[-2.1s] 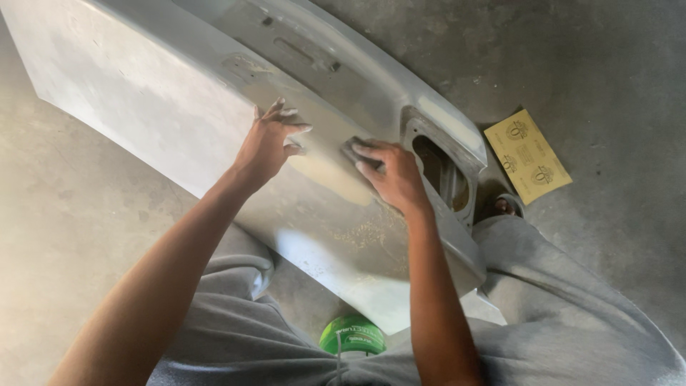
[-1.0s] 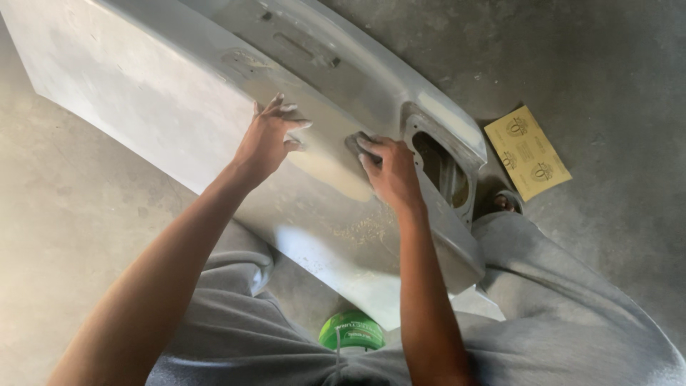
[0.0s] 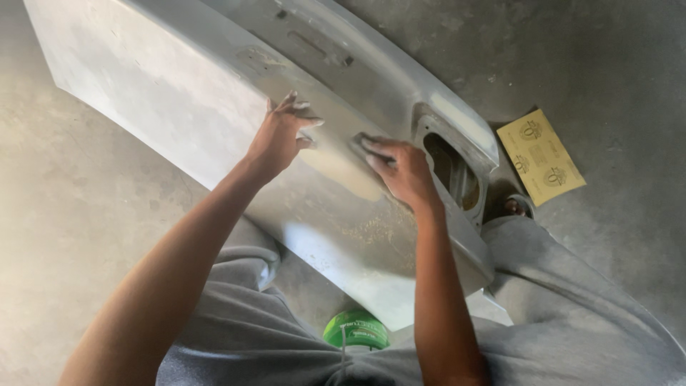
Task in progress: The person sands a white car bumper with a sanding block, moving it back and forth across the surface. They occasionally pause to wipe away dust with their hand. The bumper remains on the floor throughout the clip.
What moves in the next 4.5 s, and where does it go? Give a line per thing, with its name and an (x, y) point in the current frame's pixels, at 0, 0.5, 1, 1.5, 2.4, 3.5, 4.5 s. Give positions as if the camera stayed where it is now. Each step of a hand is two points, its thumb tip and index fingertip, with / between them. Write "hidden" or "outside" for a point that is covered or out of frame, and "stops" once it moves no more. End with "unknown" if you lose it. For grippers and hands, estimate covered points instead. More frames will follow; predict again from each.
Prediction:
white car body panel (bumper): (285, 123) (287, 123) (285, 123) (284, 123) (284, 120) (285, 121) (298, 137)
left hand: (313, 145)/(323, 120) (313, 146)/(323, 122) (312, 148)/(321, 123) (310, 147)/(318, 122) (313, 144)/(321, 118) (315, 144)/(323, 119) (303, 161)/(311, 134)
right hand: (372, 158)/(369, 141) (373, 160)/(368, 146) (368, 163)/(364, 148) (368, 157)/(366, 142) (367, 157)/(364, 139) (372, 153)/(368, 136) (361, 176)/(362, 157)

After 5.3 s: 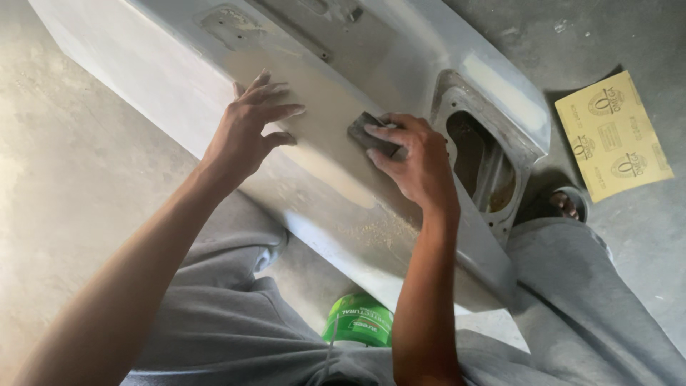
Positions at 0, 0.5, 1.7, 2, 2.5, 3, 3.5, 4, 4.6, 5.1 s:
dark sanding block: (371, 135) (363, 149) (354, 142) (363, 126) (358, 137) (362, 134) (363, 142) (387, 127) (400, 120) (386, 117)
white car body panel (bumper): (285, 114) (283, 113) (284, 115) (286, 116) (286, 115) (287, 116) (287, 114) (281, 101) stops
left hand: (294, 142)/(304, 109) (293, 142)/(303, 107) (293, 142)/(303, 107) (292, 143)/(302, 109) (291, 142)/(302, 108) (294, 143)/(304, 108) (295, 142)/(306, 107) (316, 117)/(328, 91) (314, 96)/(330, 93) (316, 95)/(329, 96)
right hand: (369, 161)/(368, 136) (367, 163)/(365, 137) (359, 155)/(352, 132) (366, 147)/(359, 123) (364, 156)/(354, 134) (366, 156)/(360, 133) (366, 158)/(363, 134) (378, 137)/(384, 119) (389, 129)/(396, 107) (389, 120)/(398, 96)

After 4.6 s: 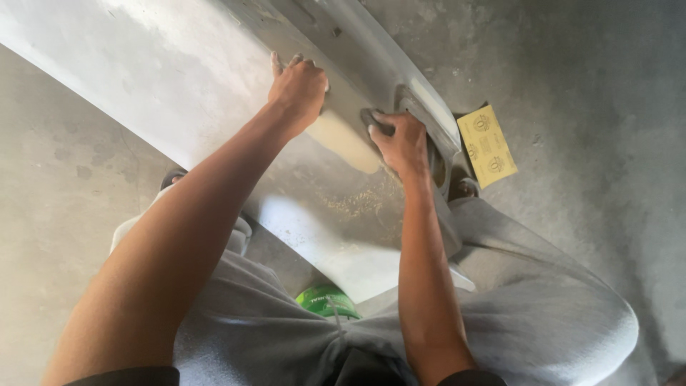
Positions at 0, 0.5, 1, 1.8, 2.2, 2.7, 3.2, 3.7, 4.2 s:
dark sanding block: (376, 122) (366, 119) (375, 117) (481, 132) (503, 200) (502, 264) (485, 283) (481, 217) (386, 116)
white car body panel (bumper): (277, 94) (277, 94) (278, 94) (285, 100) (288, 99) (293, 99) (300, 107) (294, 113) (287, 109)
left hand: (305, 97)/(318, 97) (307, 96)/(317, 99) (310, 97)/(318, 95) (335, 117)/(355, 121) (321, 111)/(337, 122) (310, 119)/(327, 129) (330, 127)/(338, 131) (329, 135)/(335, 142) (337, 108)/(346, 107)
right hand: (368, 129)/(372, 113) (369, 121)/(375, 105) (367, 122)/(369, 110) (472, 149)/(474, 126) (500, 225)/(503, 200) (501, 287)/(497, 265) (483, 289)/(474, 265) (486, 234)/(485, 198) (382, 134)/(389, 104)

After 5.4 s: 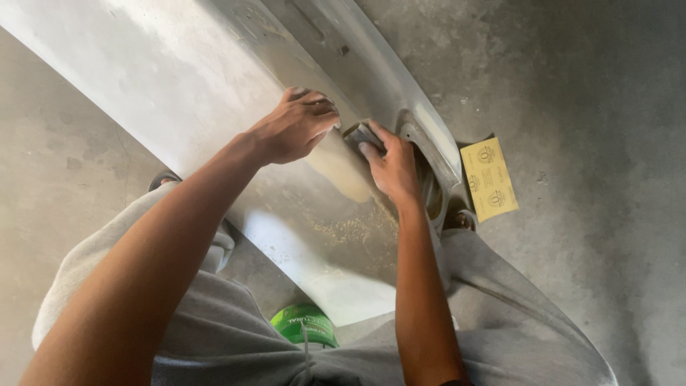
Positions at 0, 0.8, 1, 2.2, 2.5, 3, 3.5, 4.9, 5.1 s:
dark sanding block: (363, 139) (367, 142) (366, 143) (362, 135) (365, 132) (360, 134) (361, 134) (336, 137) (341, 134)
left hand: (326, 128)/(329, 129) (328, 128)/(327, 132) (329, 129)/(331, 130) (327, 129)/(329, 131) (324, 124)/(328, 128) (326, 126)/(329, 127) (323, 130)/(330, 128) (313, 133)/(323, 130) (316, 129)/(326, 127)
right hand: (363, 146)/(371, 121) (364, 143)/(372, 120) (367, 150)/(376, 127) (366, 144)/(361, 119) (366, 140)/(361, 118) (365, 138)/(363, 119) (366, 146)/(357, 128) (349, 146)/(343, 128) (354, 142)/(351, 121)

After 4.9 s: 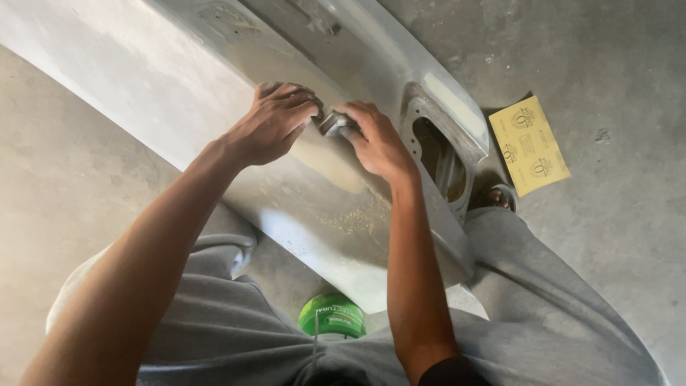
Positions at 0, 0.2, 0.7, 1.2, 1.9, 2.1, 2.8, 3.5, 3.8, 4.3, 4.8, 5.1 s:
dark sanding block: (333, 122) (338, 118) (361, 118) (374, 111) (386, 93) (362, 105) (378, 97) (359, 110) (378, 104) (357, 120) (351, 126) (461, 172)
white car body panel (bumper): (269, 117) (267, 114) (256, 115) (251, 116) (246, 100) (255, 109) (250, 108) (252, 104) (247, 105) (252, 110) (248, 108) (256, 103)
left hand: (305, 122)/(316, 117) (308, 117)/(319, 113) (321, 112)/(338, 78) (323, 107)/(345, 73) (320, 109)/(336, 61) (318, 109)/(333, 60) (305, 116)/(329, 50) (307, 113)/(331, 49) (302, 115)/(331, 48) (300, 120)/(334, 53) (293, 122)/(336, 52) (301, 110)/(350, 83)
right hand: (348, 130)/(339, 111) (353, 124)/(347, 102) (364, 123)/(364, 100) (369, 118)/(376, 95) (370, 104)/(381, 81) (358, 110)/(364, 92) (365, 106)/(371, 84) (351, 118)/(361, 93) (370, 104)/(375, 85) (354, 123)/(347, 100) (339, 132)/(323, 110) (470, 186)/(456, 177)

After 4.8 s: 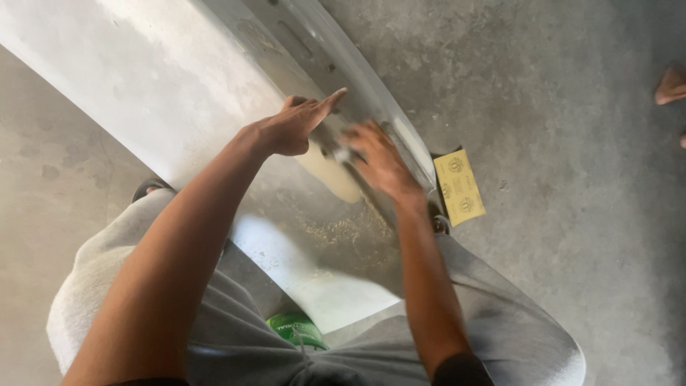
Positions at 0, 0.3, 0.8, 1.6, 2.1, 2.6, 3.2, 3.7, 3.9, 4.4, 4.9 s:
dark sanding block: (348, 152) (428, 200) (472, 245) (474, 250) (479, 251) (474, 247) (470, 247) (472, 247) (421, 218) (321, 101) (412, 186)
white car body panel (bumper): (274, 121) (276, 118) (277, 129) (277, 129) (277, 129) (277, 129) (277, 129) (277, 129) (273, 136) (268, 139) (284, 134)
left hand: (293, 141)/(339, 93) (298, 133)/(344, 119) (284, 147)/(320, 111) (315, 192)/(346, 163) (285, 159)/(312, 127) (282, 154)/(310, 125) (303, 177)/(334, 154) (236, 110)/(266, 73) (223, 94)/(247, 69) (250, 105)/(268, 79) (321, 146)/(325, 109)
right hand: (336, 156)/(329, 136) (435, 211)/(423, 204) (473, 254)/(478, 231) (475, 260)/(487, 255) (478, 264)/(491, 258) (475, 259)/(487, 252) (472, 261)/(486, 252) (474, 259)/(480, 244) (425, 227)/(417, 211) (333, 105)/(320, 96) (413, 192)/(414, 174)

